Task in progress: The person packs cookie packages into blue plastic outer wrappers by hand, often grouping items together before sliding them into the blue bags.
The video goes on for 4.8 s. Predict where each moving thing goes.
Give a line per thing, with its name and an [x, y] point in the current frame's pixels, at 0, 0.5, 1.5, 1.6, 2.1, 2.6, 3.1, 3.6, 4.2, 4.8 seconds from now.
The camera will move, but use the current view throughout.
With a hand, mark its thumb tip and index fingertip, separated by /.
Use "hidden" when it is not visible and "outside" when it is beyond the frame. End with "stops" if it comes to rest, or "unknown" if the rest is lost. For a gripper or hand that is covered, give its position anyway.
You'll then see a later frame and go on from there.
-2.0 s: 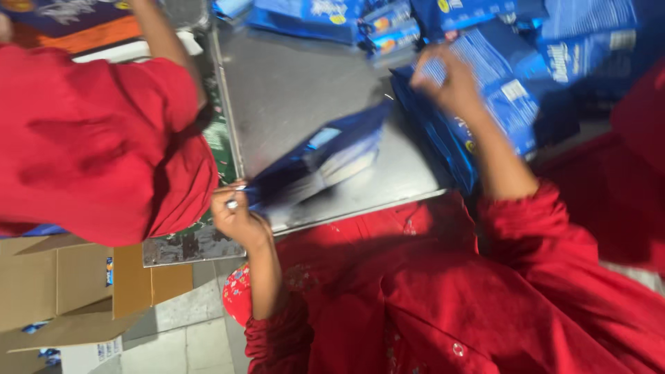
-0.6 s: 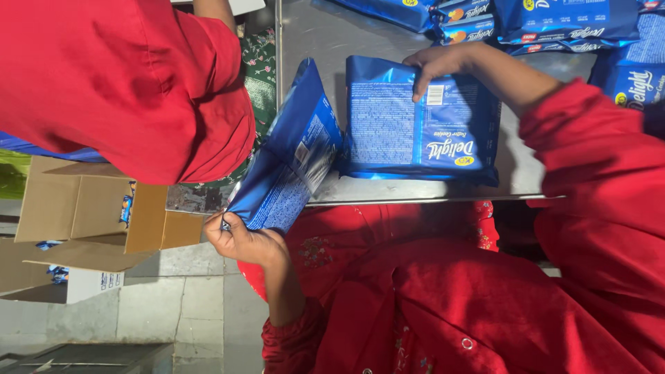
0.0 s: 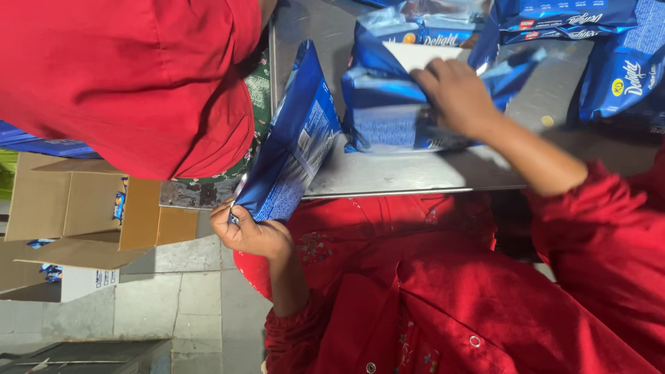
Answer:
blue Delight cookie bag: [426, 112] [438, 149] [424, 127] [424, 136] [430, 139] [412, 145] stops
blue Delight cookie bag: [426, 42] [432, 97] [399, 58] [398, 62] [392, 66] [392, 66] [386, 59] [375, 27] [443, 35] [422, 68]
left hand: [234, 209]/[237, 208] [234, 219]/[236, 219] [238, 211]/[240, 211] [237, 210]/[238, 211] [237, 212]/[236, 210] [237, 212]/[238, 212] [232, 207]/[234, 207] [233, 207]/[234, 210] [237, 203]/[240, 205] [232, 195]/[232, 196]
right hand: [427, 112]/[414, 72] [426, 164]/[396, 134] [418, 142]/[405, 121] [420, 154]/[409, 131] [422, 166]/[420, 92] [413, 186]/[392, 142] [422, 122]/[426, 85] [395, 70]/[394, 40] [485, 5]/[478, 6] [456, 114]/[443, 87]

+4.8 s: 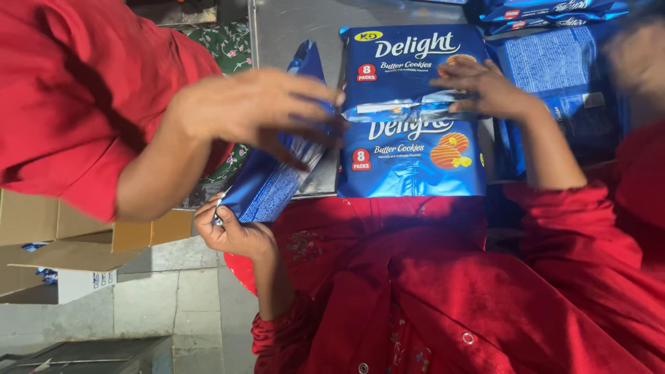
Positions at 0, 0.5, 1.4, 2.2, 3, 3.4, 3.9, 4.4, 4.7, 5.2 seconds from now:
blue Delight cookie bag: [275, 161] [268, 26] hidden hidden hidden hidden hidden hidden hidden hidden
blue Delight cookie bag: [412, 158] [412, 158] [412, 158] [412, 158] [412, 158] [389, 140] [389, 107] [394, 60] [401, 53] [390, 52]
blue Delight cookie bag: [416, 68] [422, 62] [389, 21] [383, 5] [360, 43] [290, 74] [282, 103] [285, 113] [296, 119] [268, 3]
left hand: [222, 210]/[222, 209] [341, 141]/[328, 122] [298, 3]/outside [369, 4]/outside [343, 30]/[335, 27] [275, 57]/[267, 64] [259, 99]/[253, 111] [254, 115]/[251, 130] [266, 110]/[263, 126] [271, 81]/[277, 84]
right hand: [452, 113]/[438, 86] [485, 102]/[502, 73] outside outside [395, 35]/[398, 11] [396, 214]/[385, 160] [388, 154]/[382, 110] [395, 86]/[392, 73] [388, 105]/[391, 52] [391, 79]/[401, 58]

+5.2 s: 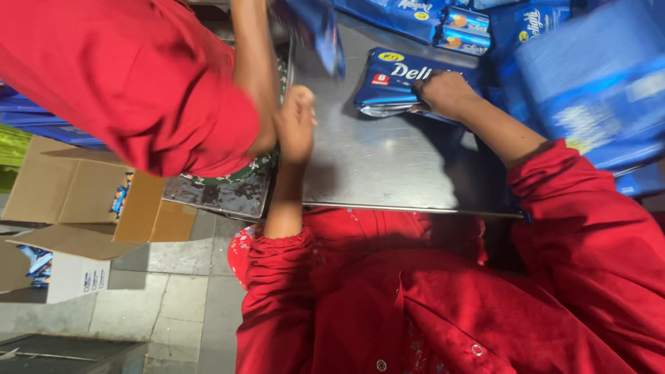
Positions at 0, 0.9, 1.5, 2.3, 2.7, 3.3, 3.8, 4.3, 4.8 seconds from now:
blue Delight cookie bag: [416, 85] [402, 164] [382, 150] [373, 136] [380, 131] [373, 131] [382, 129] [375, 125] [367, 153]
left hand: [303, 98]/[308, 102] [342, 150]/[354, 147] [307, 141]/[323, 142] [307, 135]/[324, 135] [311, 137]/[327, 135] [323, 168]/[309, 157] [328, 172]/[312, 162] [337, 187]/[323, 161] [343, 211]/[339, 181]
right hand: [413, 110]/[424, 92] [420, 178]/[412, 134] [401, 158]/[401, 121] [386, 132]/[383, 128] [385, 131]/[384, 129] [380, 124]/[386, 121] [386, 123]/[393, 119] [383, 112]/[394, 109] [390, 126]/[388, 125]

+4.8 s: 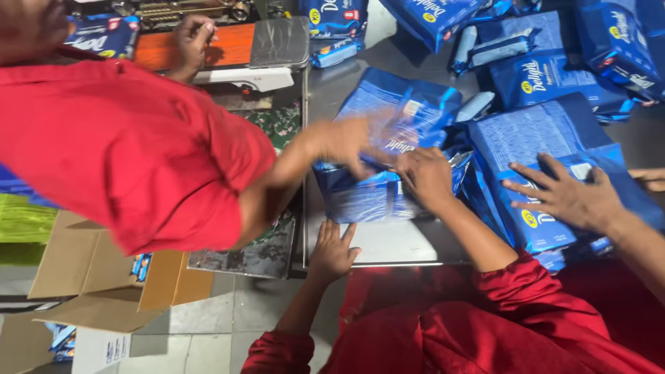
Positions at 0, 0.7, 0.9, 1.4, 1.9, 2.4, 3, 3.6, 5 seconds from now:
blue Delight cookie bag: [400, 109] [400, 109] [400, 109] [400, 109] [407, 64] [419, 51] [374, 74] stops
blue Delight cookie bag: [545, 166] [523, 142] [519, 138] [515, 152] [495, 167] [448, 175] [420, 160] [438, 174] [433, 155]
blue Delight cookie bag: hidden hidden hidden [482, 198] [456, 220] [396, 218] [396, 200] [399, 217] [454, 205]
blue Delight cookie bag: hidden hidden hidden [483, 203] [449, 204] [388, 195] [376, 204] [393, 227] hidden
left hand: [361, 249]/[354, 220] [354, 223]/[351, 221] [364, 222]/[361, 216] [445, 179]/[425, 156] [387, 122]/[387, 82] [384, 91]/[383, 64] [411, 239]/[398, 211] [423, 112]/[413, 92] [295, 139]/[306, 138]

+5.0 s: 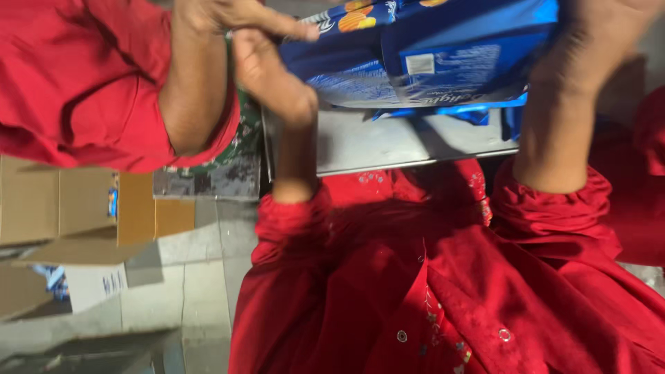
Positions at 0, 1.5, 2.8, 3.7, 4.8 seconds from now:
blue Delight cookie bag: [426, 57] outside hidden hidden hidden
blue Delight cookie bag: [447, 109] [442, 57] [385, 103] [313, 114] [271, 82]
blue Delight cookie bag: hidden [460, 21] [460, 21] [442, 58] [390, 116]
left hand: [256, 32]/[271, 32] outside [298, 98]/[308, 92] [216, 148]/[245, 141] [198, 137]/[222, 119]
right hand: outside [513, 13]/[511, 11] [463, 90]/[481, 71] [439, 43]/[456, 13] [401, 138]/[381, 82]

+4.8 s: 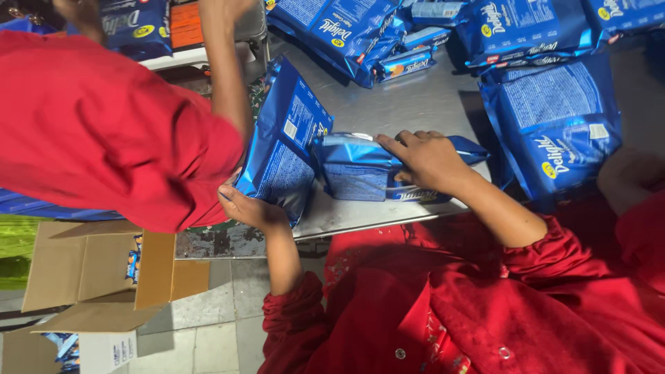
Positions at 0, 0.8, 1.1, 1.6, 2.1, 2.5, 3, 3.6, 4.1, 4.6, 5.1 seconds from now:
blue Delight cookie bag: [332, 26] [332, 26] [332, 26] [368, 9] [360, 66] [425, 147] [419, 150] [427, 158] [419, 159] [415, 148] [422, 164]
blue Delight cookie bag: [283, 140] outside outside outside outside hidden hidden hidden hidden hidden hidden
blue Delight cookie bag: [390, 168] [390, 171] [378, 120] [365, 147] [375, 167] [300, 212] [293, 195] [290, 162] [288, 155] [295, 161] [304, 160]
left hand: [219, 189]/[240, 173] [330, 183]/[326, 152] [320, 171]/[328, 172] [307, 193]/[315, 201] [291, 201]/[302, 205] [191, 238]/[199, 245] [200, 236]/[216, 235] [199, 202]/[216, 205] [207, 192]/[225, 197] [218, 192]/[233, 194] [231, 187]/[245, 186]
right hand: [401, 186]/[380, 139] [391, 172]/[397, 164] [391, 146]/[392, 133] outside [386, 63]/[385, 29] [423, 93]/[419, 93] [404, 109]/[398, 108] [413, 138]/[424, 134] [403, 129]/[397, 116] [404, 117]/[407, 103] [386, 138]/[383, 124]

